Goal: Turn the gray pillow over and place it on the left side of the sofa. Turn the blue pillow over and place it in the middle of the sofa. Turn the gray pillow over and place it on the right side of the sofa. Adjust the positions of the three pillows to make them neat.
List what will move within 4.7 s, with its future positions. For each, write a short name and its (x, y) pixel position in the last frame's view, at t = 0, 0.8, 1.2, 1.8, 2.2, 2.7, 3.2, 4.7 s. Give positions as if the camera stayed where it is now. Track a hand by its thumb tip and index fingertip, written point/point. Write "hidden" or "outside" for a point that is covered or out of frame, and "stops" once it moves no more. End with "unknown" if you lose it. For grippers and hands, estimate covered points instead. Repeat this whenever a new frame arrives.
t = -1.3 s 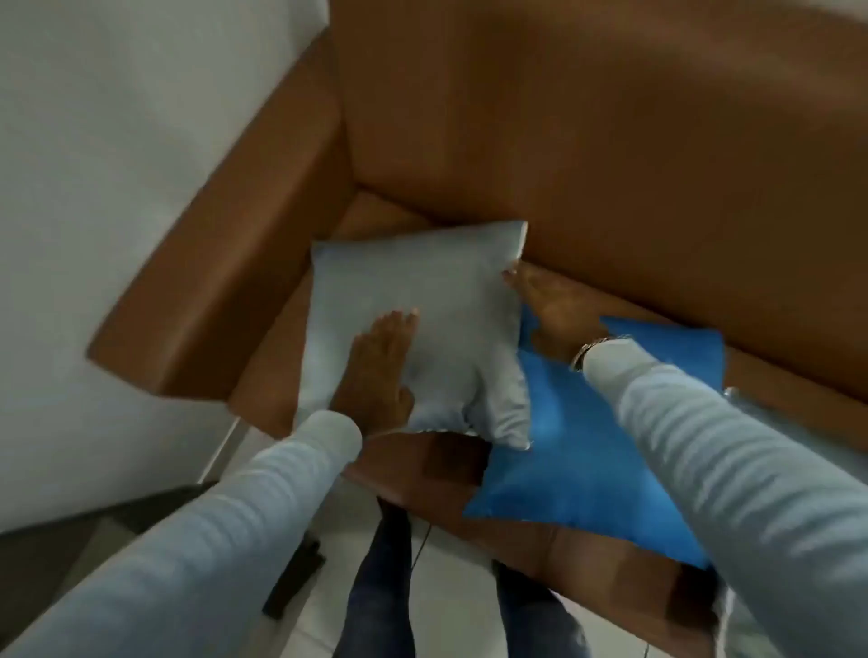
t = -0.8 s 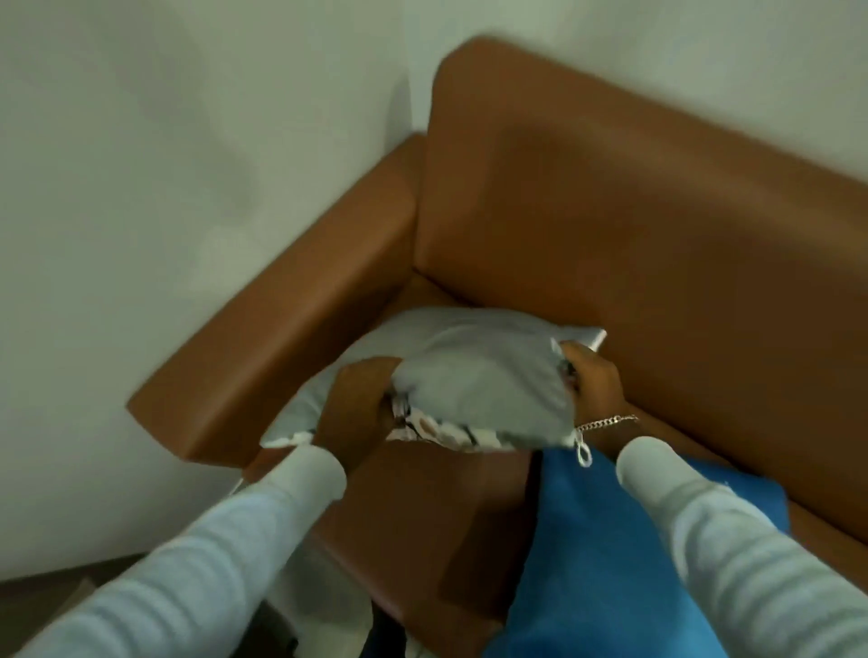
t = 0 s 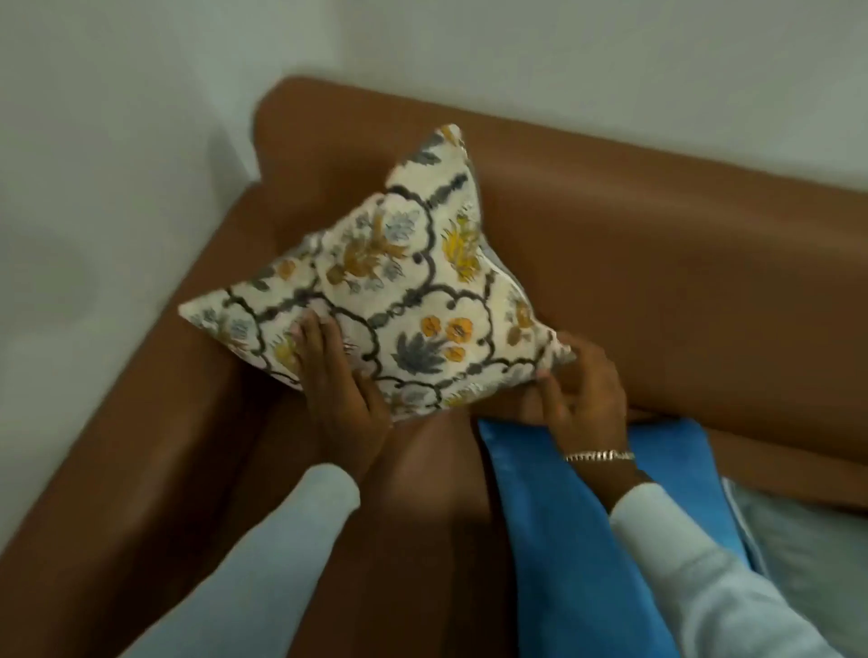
gray pillow with cream floral side: (387, 292) (437, 316) stops
blue pillow with fan-patterned side: (597, 543) (594, 538) (670, 368) (658, 348) (647, 365) (647, 365) (647, 365) (679, 361)
gray pillow with cream floral side: (810, 563) (810, 563) (810, 563) (810, 563) outside outside outside outside
left hand: (360, 367)/(328, 320) (590, 521)/(584, 487) (678, 352)/(646, 367) (706, 457)/(707, 389) (755, 587)/(825, 562) outside outside (684, 343)/(688, 307)
right hand: (544, 370)/(564, 339) outside/(745, 595) outside outside outside outside outside outside

